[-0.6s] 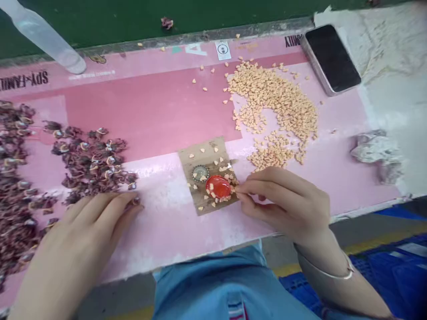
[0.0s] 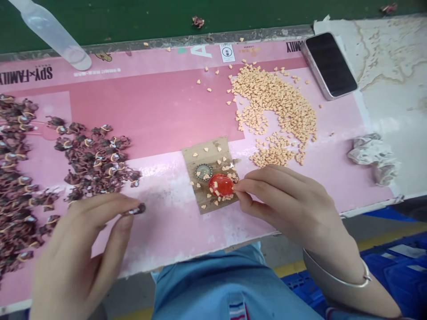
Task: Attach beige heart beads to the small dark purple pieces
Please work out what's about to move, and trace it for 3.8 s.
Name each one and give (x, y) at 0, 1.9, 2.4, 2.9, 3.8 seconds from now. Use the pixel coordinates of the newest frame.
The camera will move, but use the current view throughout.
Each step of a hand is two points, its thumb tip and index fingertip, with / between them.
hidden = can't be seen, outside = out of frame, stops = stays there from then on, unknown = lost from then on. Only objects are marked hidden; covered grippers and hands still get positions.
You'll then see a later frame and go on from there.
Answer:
small dark purple figure: (137, 210) hidden (188, 21) stops
beige heart bead: hidden hidden hidden (256, 180) (235, 185)
right hand: (242, 183)/(240, 199) (264, 175)/(261, 177) (265, 182)/(263, 187) (259, 181)/(259, 184) (240, 181)/(238, 194)

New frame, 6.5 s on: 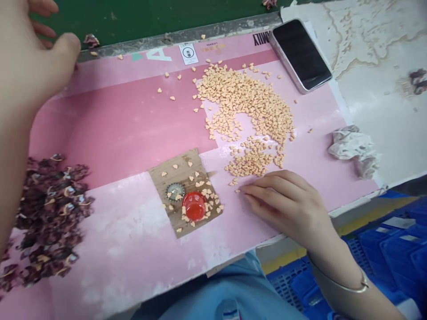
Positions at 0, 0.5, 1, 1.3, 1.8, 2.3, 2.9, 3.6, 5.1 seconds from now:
small dark purple figure: hidden (75, 212) (106, 242) (92, 250) (125, 236) (137, 250) (165, 278) (174, 298) (88, 33)
beige heart bead: (238, 190) (235, 193) (234, 194) (234, 198) (209, 211) (203, 210) (191, 274) (174, 293) hidden
right hand: (246, 192)/(242, 193) (239, 194)/(240, 194) (237, 195)/(240, 200) (237, 200)/(239, 205) (213, 204)/(207, 220) (211, 205)/(205, 220) (200, 251)/(186, 275) (182, 272)/(173, 299) (244, 185)/(235, 186)

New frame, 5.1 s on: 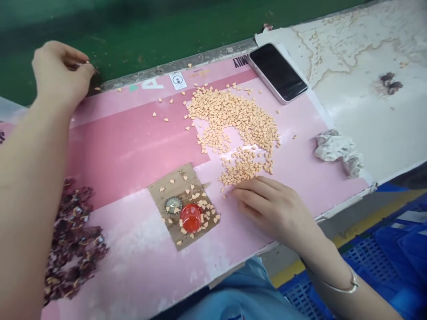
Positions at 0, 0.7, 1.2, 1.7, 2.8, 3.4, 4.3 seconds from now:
small dark purple figure: (93, 76) (278, 29) stops
small dark purple figure: hidden (89, 237) (102, 258) (120, 284) (135, 283) (140, 282) (145, 288)
beige heart bead: hidden hidden hidden hidden hidden (229, 214) (202, 222)
left hand: (100, 61)/(87, 61) (78, 240)/(85, 229) unknown
right hand: (237, 194)/(231, 196) (239, 199)/(233, 202) (235, 204)/(237, 205) (239, 199)/(238, 204) (232, 209)/(230, 214) (235, 210)/(231, 220) (207, 214)/(203, 231)

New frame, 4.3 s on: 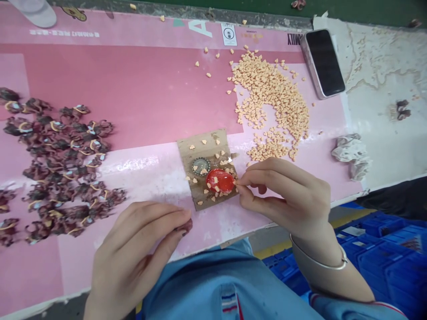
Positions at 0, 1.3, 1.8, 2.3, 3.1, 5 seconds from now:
small dark purple figure: (185, 227) (204, 242) (157, 80) outside outside outside
beige heart bead: (236, 182) (208, 242) hidden hidden hidden hidden
left hand: (173, 228)/(192, 222) (201, 237)/(199, 223) unknown
right hand: (242, 176)/(240, 189) (220, 232)/(203, 243) (265, 169)/(258, 170) (254, 169)/(247, 172) (255, 163)/(252, 168) (254, 182)/(246, 183)

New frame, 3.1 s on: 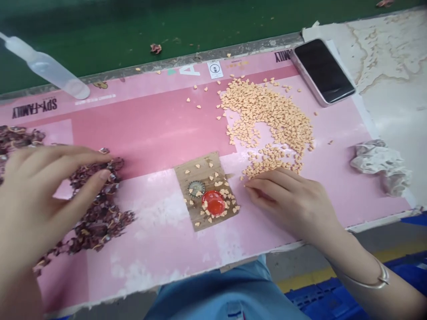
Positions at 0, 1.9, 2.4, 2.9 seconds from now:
small dark purple figure: hidden (140, 219) (141, 224) (142, 228)
left hand: (110, 172)/(110, 162) (136, 231)/(138, 219) unknown
right hand: (250, 184)/(250, 188) (250, 204)/(245, 203) (258, 201)/(245, 203) (250, 198)/(250, 203)

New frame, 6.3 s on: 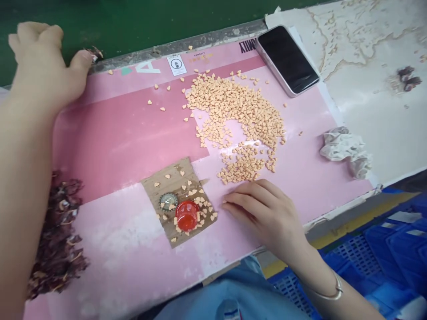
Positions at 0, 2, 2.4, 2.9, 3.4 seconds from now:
small dark purple figure: (95, 55) (132, 59) stops
small dark purple figure: hidden (113, 262) (131, 249) (149, 256) (176, 275)
beige heart bead: hidden (198, 225) (194, 223) (188, 236) (158, 302)
left hand: (102, 60)/(67, 58) (97, 280)/(93, 274) (111, 272)/(109, 271) (126, 283)/(96, 273) (135, 299)/(141, 297)
right hand: (225, 202)/(225, 202) (207, 224)/(200, 235) (204, 227)/(197, 228) (196, 253)/(192, 250) (160, 288)/(155, 306)

